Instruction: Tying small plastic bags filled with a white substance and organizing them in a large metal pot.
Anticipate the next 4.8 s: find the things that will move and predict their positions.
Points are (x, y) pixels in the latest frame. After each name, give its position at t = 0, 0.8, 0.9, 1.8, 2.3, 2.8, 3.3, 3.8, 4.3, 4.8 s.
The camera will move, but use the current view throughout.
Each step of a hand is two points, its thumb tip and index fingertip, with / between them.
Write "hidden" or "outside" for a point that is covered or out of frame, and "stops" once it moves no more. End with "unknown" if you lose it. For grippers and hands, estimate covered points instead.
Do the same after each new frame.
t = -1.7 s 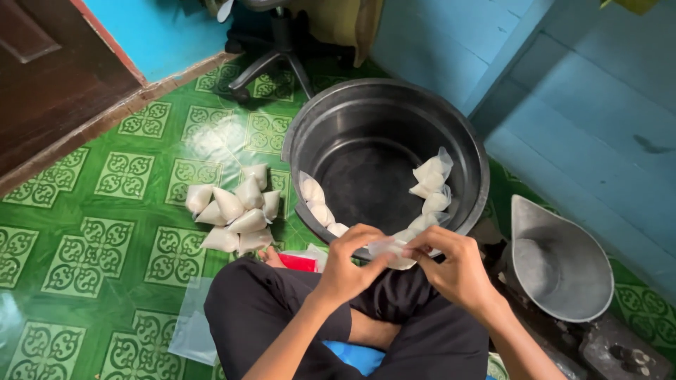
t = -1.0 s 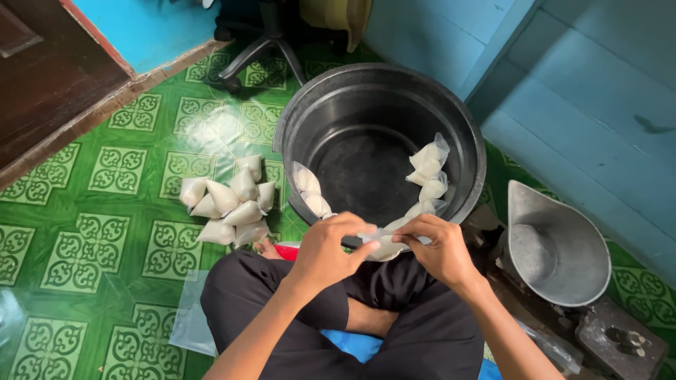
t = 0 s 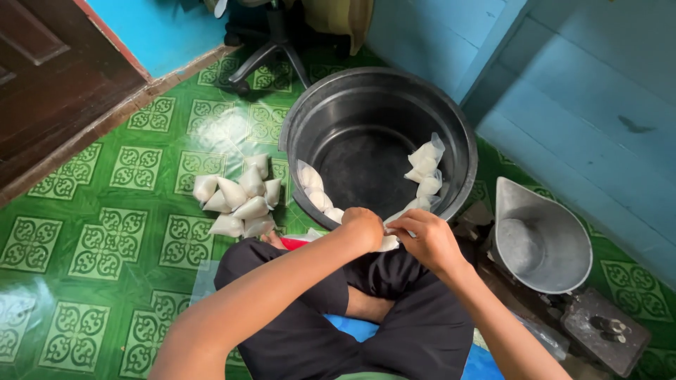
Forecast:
left hand: (371, 236)/(369, 231) (372, 225)/(373, 230) (370, 226)/(371, 231) (378, 230)/(372, 235) (371, 235)/(370, 240) (376, 233)/(371, 235) (384, 240)/(373, 236) (375, 243)/(368, 242) (373, 241)/(368, 243) (367, 242)/(363, 248)
right hand: (393, 228)/(391, 226) (395, 230)/(394, 225) (400, 230)/(397, 227) (385, 244)/(394, 234) (387, 251)/(399, 233) (394, 232)/(403, 237) (394, 236)/(403, 241) (399, 237)/(407, 244) (394, 245)/(407, 245) (403, 241)/(412, 248)

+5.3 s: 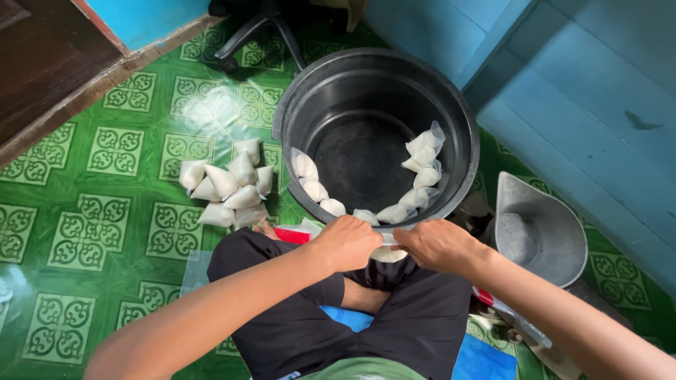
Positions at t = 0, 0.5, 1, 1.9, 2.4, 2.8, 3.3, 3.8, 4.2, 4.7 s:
small plastic bag of white substance: (389, 251) (392, 247) (383, 261) (396, 222) (496, 240) (559, 343) (419, 293) (430, 292) (424, 250) (392, 231)
left hand: (367, 242)/(358, 251) (379, 245)/(368, 248) (388, 239)/(380, 266) (396, 221)/(400, 229) (463, 237)/(467, 240) (504, 302)/(480, 323) (390, 259)/(382, 267) (424, 250)/(393, 253) (421, 233)/(403, 236) (387, 222)/(382, 231)
right hand: (402, 240)/(409, 244) (398, 241)/(422, 253) (392, 248)/(415, 259) (400, 225)/(404, 231) (455, 258)/(449, 276) unknown

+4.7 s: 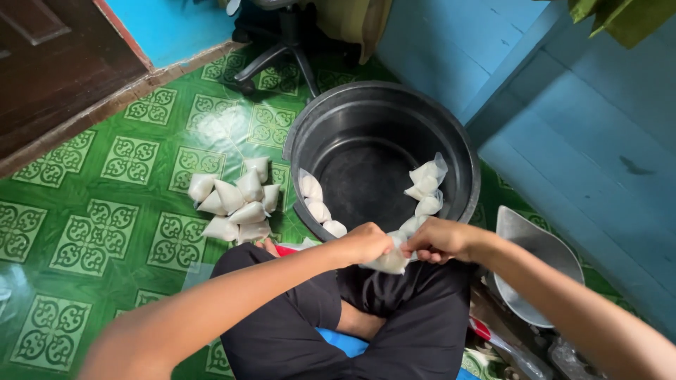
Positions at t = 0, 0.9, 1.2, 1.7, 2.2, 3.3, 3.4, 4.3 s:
small plastic bag of white substance: (390, 259) (499, 315) (392, 299) (378, 253) (372, 251) (370, 260) stops
left hand: (386, 249)/(380, 258) (453, 296)/(440, 294) (373, 273)/(369, 278) (369, 240)/(360, 251) (372, 253)/(361, 263) (365, 257)/(367, 258) stops
right hand: (406, 248)/(408, 258) (439, 266)/(437, 275) (414, 273)/(407, 265) (393, 241)/(390, 251) (381, 249)/(385, 256) (379, 257)/(373, 252) (380, 255)/(373, 253) (368, 254)/(371, 248)

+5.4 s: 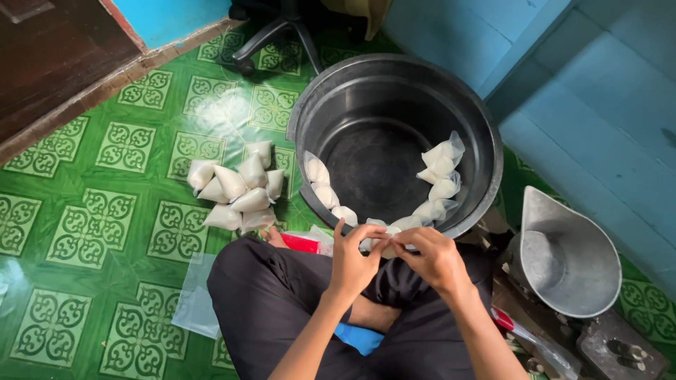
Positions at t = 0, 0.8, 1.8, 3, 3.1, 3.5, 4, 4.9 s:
left hand: (388, 241)/(385, 234) (385, 233)/(381, 236) (374, 230)/(380, 242) (393, 234)/(378, 239) (394, 235)/(379, 237) (393, 241)/(385, 243) (389, 245)/(381, 231) (382, 242)/(380, 231)
right hand: (396, 244)/(396, 241) (399, 234)/(400, 242) (404, 243)/(399, 244) (400, 228)/(402, 246) (399, 231)/(397, 245) (390, 239)/(393, 233) (389, 238)/(387, 236) (386, 249)/(392, 250)

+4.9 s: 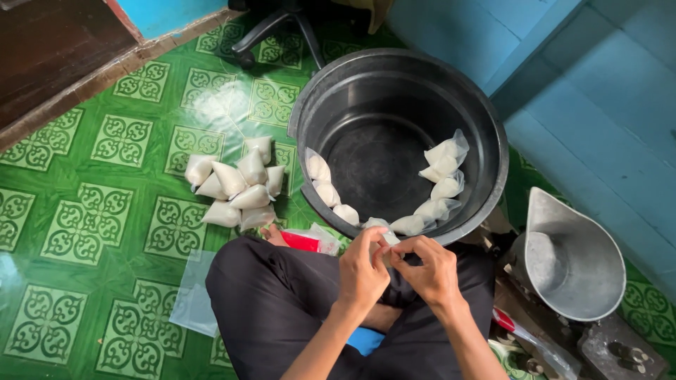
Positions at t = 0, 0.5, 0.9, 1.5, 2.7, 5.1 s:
small plastic bag of white substance: (388, 250) (386, 256) (388, 256) (387, 254) (385, 237) (234, 185)
left hand: (386, 244)/(385, 232) (385, 247)/(392, 249) (376, 244)/(382, 249) (391, 260)/(380, 253) (402, 256)/(381, 219) unknown
right hand: (391, 251)/(397, 253) (395, 255)/(400, 257) (402, 251)/(400, 252) (407, 255)/(402, 256) (424, 253)/(399, 252) (233, 212)/(227, 189)

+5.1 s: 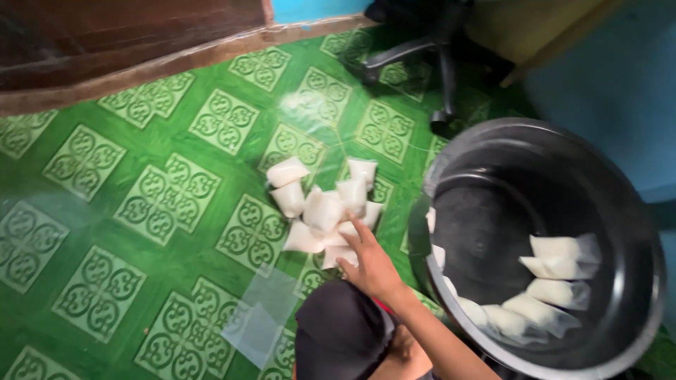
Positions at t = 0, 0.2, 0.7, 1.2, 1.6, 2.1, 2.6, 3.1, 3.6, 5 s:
small plastic bag of white substance: (431, 220) (431, 220) (431, 220) (428, 221) (477, 232) outside outside outside outside outside
right hand: (339, 262)/(339, 232) (388, 281)/(383, 265) (456, 236)/(454, 241) (442, 226)/(441, 236) (492, 229)/(497, 243) outside outside outside outside outside

